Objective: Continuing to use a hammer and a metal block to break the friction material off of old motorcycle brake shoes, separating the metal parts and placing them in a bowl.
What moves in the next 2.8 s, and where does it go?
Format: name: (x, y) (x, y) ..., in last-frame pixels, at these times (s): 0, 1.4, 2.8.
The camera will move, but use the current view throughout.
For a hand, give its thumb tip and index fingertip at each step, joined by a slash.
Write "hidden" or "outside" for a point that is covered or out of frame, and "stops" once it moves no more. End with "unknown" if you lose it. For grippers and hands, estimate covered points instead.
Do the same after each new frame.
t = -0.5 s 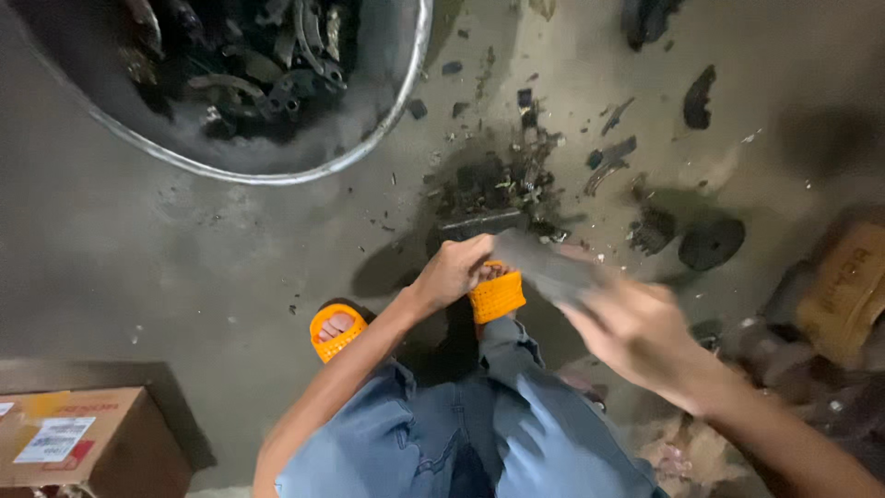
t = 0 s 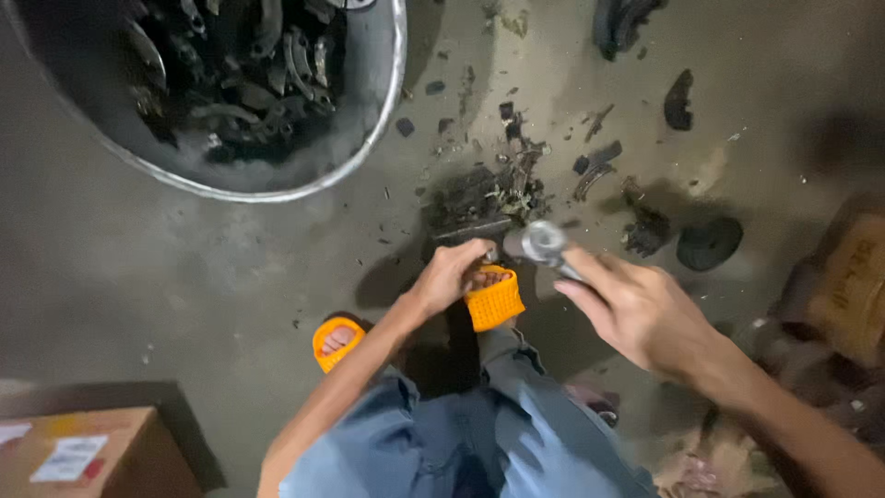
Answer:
metal hammer: (545, 248) (561, 279) (560, 241)
right hand: (563, 288)/(545, 258) (584, 320)/(570, 283) (581, 276)/(569, 226)

